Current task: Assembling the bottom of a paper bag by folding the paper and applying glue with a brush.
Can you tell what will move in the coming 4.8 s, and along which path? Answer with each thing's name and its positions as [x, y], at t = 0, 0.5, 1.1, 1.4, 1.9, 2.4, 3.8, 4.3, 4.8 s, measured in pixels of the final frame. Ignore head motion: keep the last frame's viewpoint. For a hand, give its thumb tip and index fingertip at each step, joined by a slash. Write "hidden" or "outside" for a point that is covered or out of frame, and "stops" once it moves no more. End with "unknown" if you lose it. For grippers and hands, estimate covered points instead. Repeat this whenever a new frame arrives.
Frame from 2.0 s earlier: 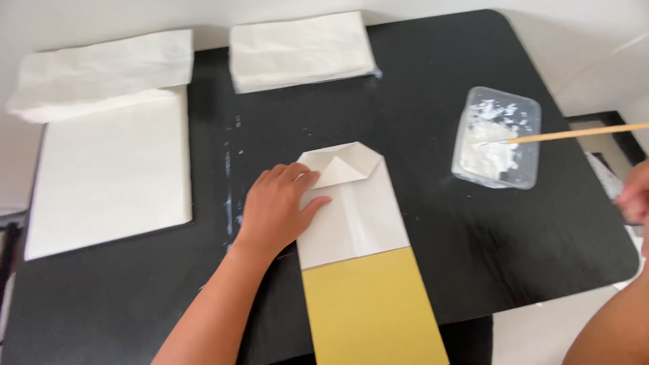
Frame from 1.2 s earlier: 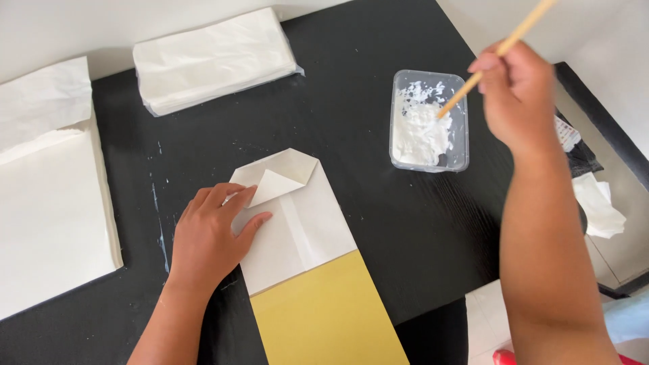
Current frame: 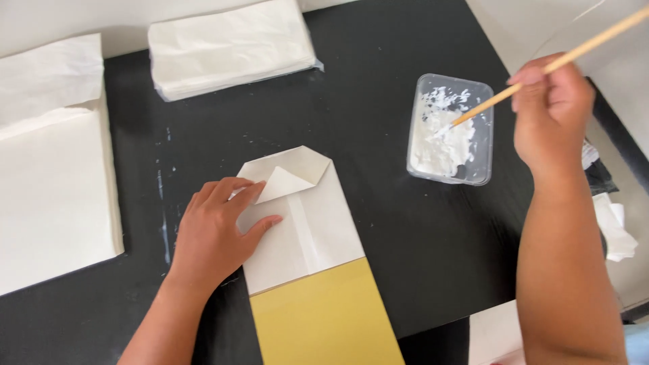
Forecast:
wooden glue brush: [546, 70] [538, 70] [545, 69] [557, 71] [571, 63] [564, 68] [359, 144] stops
white paper bag with yellow insert: [305, 266] [305, 266] [305, 266] [305, 266] [305, 266] [308, 279] [309, 293] stops
left hand: [275, 218]/[259, 186] [275, 216]/[261, 185] [281, 227]/[272, 190] [280, 226]/[273, 190] [283, 228]/[272, 188] [292, 224]/[288, 184] [347, 291]/[308, 232] [348, 293]/[303, 237] [348, 294]/[304, 238]
right hand: [533, 64]/[518, 85] [515, 69]/[503, 85] [554, 50]/[530, 76] [549, 65]/[530, 81] [565, 53]/[542, 77] [592, 41]/[556, 76] [345, 143]/[344, 155] [338, 152]/[337, 163] [337, 156]/[336, 168]

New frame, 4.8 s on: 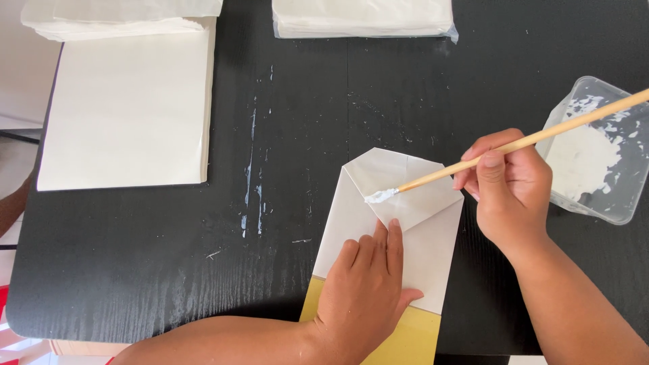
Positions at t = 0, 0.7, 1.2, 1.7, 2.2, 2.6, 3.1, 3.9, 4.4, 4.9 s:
wooden glue brush: [514, 146] [517, 150] [525, 155] [520, 163] [524, 169] [528, 167] [535, 162] [540, 157] [543, 149] [545, 143]
left hand: [421, 293]/[395, 223] [421, 296]/[401, 227] [421, 299]/[406, 228] [420, 300]/[403, 229] [421, 300]/[403, 228] [420, 301]/[405, 229] [419, 303]/[408, 232] [418, 302]/[408, 230] [416, 299]/[403, 236] [417, 299]/[409, 230]
right hand: [486, 149]/[469, 161] [490, 157]/[472, 165] [513, 158]/[492, 164] [499, 167]/[480, 169] [497, 180]/[477, 182] [507, 176]/[487, 180] [513, 170]/[495, 178] [522, 160]/[504, 175] [529, 150]/[508, 170] [538, 140]/[514, 159]

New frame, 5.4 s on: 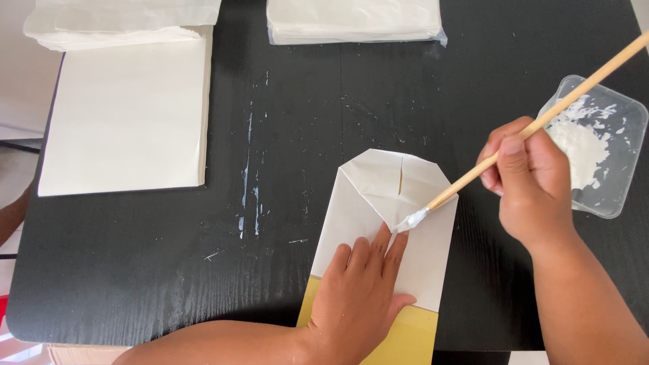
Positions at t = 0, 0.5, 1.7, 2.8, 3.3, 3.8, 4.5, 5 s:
wooden glue brush: [522, 135] [547, 124] [554, 256] [550, 296] [538, 315] [553, 312] [559, 286] [566, 293]
left hand: [412, 297]/[401, 231] [406, 245]/[390, 204] [385, 220]/[396, 217] [392, 224]/[396, 217] stops
right hand: [507, 136]/[492, 159] [542, 110]/[520, 141] [566, 249]/[542, 251] [535, 281]/[529, 278] [522, 303]/[512, 294] [532, 295]/[525, 287] [545, 266]/[535, 276] [557, 272]/[552, 281]

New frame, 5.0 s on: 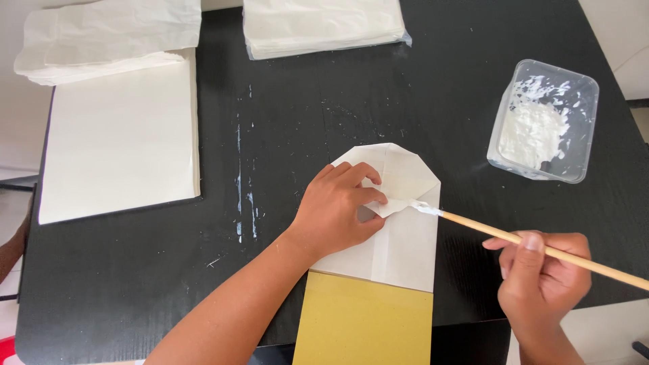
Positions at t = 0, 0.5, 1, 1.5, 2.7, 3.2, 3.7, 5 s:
wooden glue brush: [535, 247] [525, 259] [529, 252] [516, 263] outside [572, 196] [572, 196] [639, 83]
left hand: [382, 213]/[382, 205] [382, 213]/[380, 204] [378, 214]/[382, 200] [377, 216]/[380, 199] [368, 209]/[381, 173] [362, 206]/[371, 171] stops
right hand: [531, 234]/[529, 244] [507, 250]/[510, 253] [521, 242]/[523, 250] [502, 254]/[505, 262] outside unknown

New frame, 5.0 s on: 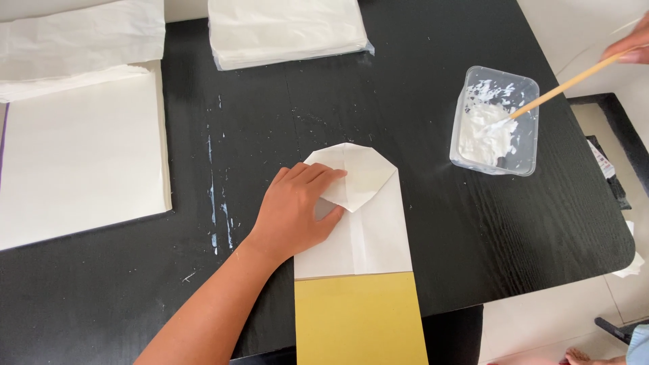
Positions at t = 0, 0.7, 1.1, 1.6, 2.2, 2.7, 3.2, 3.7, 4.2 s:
wooden glue brush: [573, 82] [501, 92] stops
left hand: [337, 206]/[344, 175] [329, 192]/[327, 159] [318, 192]/[327, 162] [312, 188]/[315, 166] [308, 189]/[310, 164] [305, 189]/[318, 179] [304, 188]/[324, 175] [301, 184]/[320, 163] [321, 206]/[330, 186]
right hand: [615, 56]/[595, 57] [383, 202]/[368, 141] [354, 197]/[356, 148] [348, 188]/[335, 179] [339, 200]/[324, 183] [353, 188]/[337, 168] [361, 191]/[348, 182] [363, 190]/[348, 183] [365, 192]/[352, 186]

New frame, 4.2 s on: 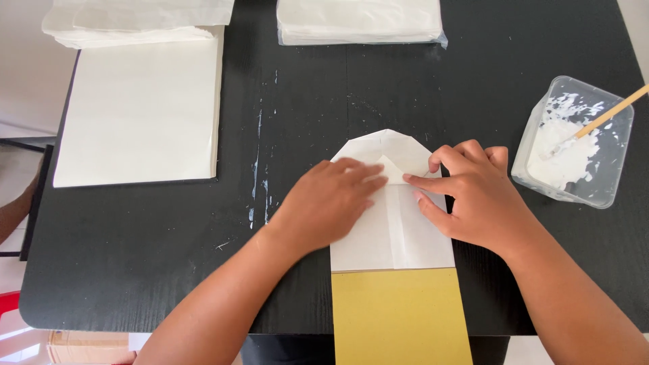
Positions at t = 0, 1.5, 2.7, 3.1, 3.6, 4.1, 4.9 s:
left hand: [370, 200]/[381, 180] [385, 257]/[378, 190] [386, 212]/[387, 179] [379, 211]/[383, 180] [375, 200]/[377, 176] [387, 195]/[388, 161] [362, 202]/[368, 162]
right hand: [419, 194]/[405, 185] [403, 190]/[382, 166] [418, 181]/[401, 161] [423, 175]/[413, 146] [422, 183]/[404, 158] [431, 191]/[411, 170] [439, 190]/[413, 175]

